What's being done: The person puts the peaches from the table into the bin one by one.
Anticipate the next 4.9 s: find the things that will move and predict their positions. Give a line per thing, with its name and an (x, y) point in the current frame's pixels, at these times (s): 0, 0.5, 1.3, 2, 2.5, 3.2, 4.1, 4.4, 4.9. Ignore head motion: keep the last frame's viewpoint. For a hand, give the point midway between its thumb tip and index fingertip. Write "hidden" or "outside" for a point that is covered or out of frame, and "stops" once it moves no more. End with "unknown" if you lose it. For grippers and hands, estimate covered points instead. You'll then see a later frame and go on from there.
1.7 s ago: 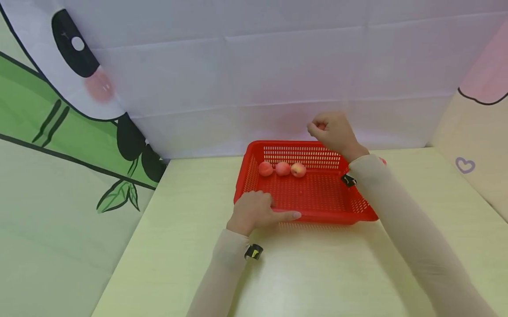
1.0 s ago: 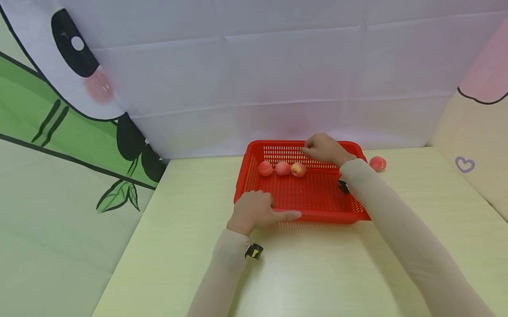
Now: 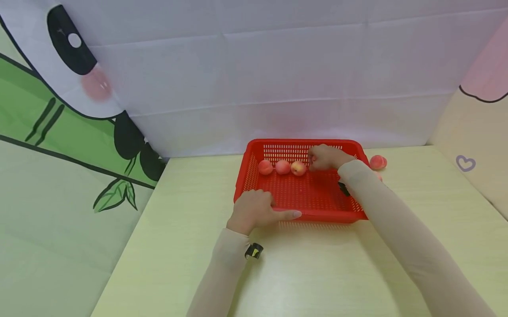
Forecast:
small pink peach: (314, 161) (313, 167) (312, 173) (311, 168) stops
right hand: (302, 167) (302, 177) (302, 174) (298, 168) (298, 168) (298, 170) (319, 141) (361, 134) (388, 141)

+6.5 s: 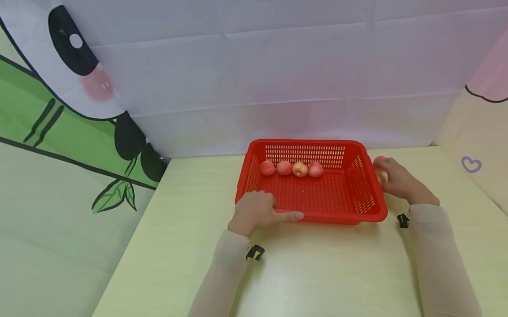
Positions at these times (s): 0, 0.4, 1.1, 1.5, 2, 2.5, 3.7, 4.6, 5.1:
pink and yellow peach: hidden hidden hidden hidden (384, 178) (389, 172) (412, 165) (403, 164) (399, 163)
right hand: (365, 175) (358, 179) (357, 183) (361, 181) (367, 180) (370, 175) (385, 161) (377, 161) (376, 156)

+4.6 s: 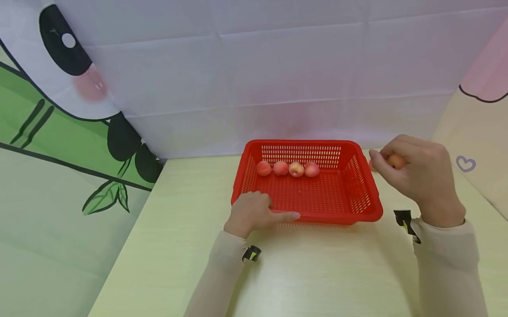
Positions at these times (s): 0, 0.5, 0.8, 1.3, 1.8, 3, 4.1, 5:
pink and yellow peach: (397, 161) (394, 160) (396, 169) (393, 164) (377, 144) (327, 129) (323, 153) (327, 166)
right hand: (372, 159) (371, 155) (369, 159) (369, 153) (351, 136) (312, 132) (313, 156) (313, 168)

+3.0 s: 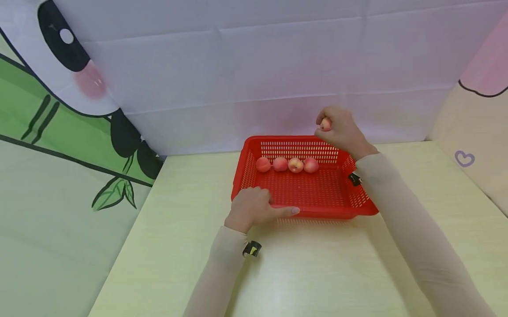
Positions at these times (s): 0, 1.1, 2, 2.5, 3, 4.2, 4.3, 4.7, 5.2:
pink and yellow peach: (326, 125) (322, 149) (326, 162) (327, 165) stops
right hand: (311, 128) (312, 152) (312, 164) (313, 167) (312, 166) (320, 137) (326, 130) (386, 117) (405, 131)

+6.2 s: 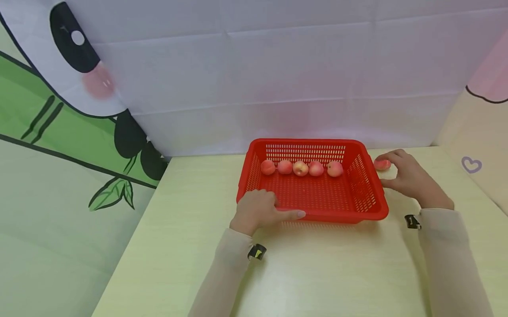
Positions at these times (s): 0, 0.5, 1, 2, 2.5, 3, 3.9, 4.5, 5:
small reddish-pink peach: hidden hidden hidden hidden hidden hidden (384, 172) (390, 167) (400, 159)
right hand: (368, 173) (357, 185) (348, 188) (347, 189) (349, 185) (362, 177) (366, 174) (373, 169) (379, 159)

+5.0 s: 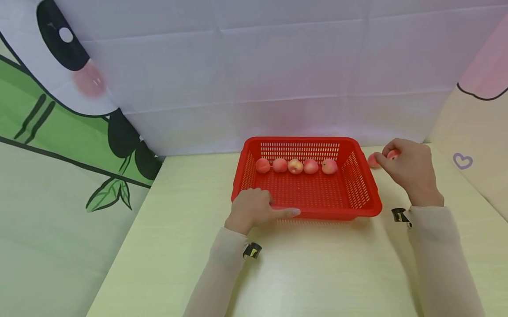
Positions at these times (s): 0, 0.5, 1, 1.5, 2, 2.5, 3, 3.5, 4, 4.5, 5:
small reddish-pink peach: (394, 156) (405, 157) (371, 131) (303, 128) (271, 146) (265, 159) (266, 169) (266, 172) (266, 176) stops
right hand: (373, 157) (378, 151) (341, 130) (287, 131) (260, 151) (254, 167) (255, 175) (256, 175) (255, 178) stops

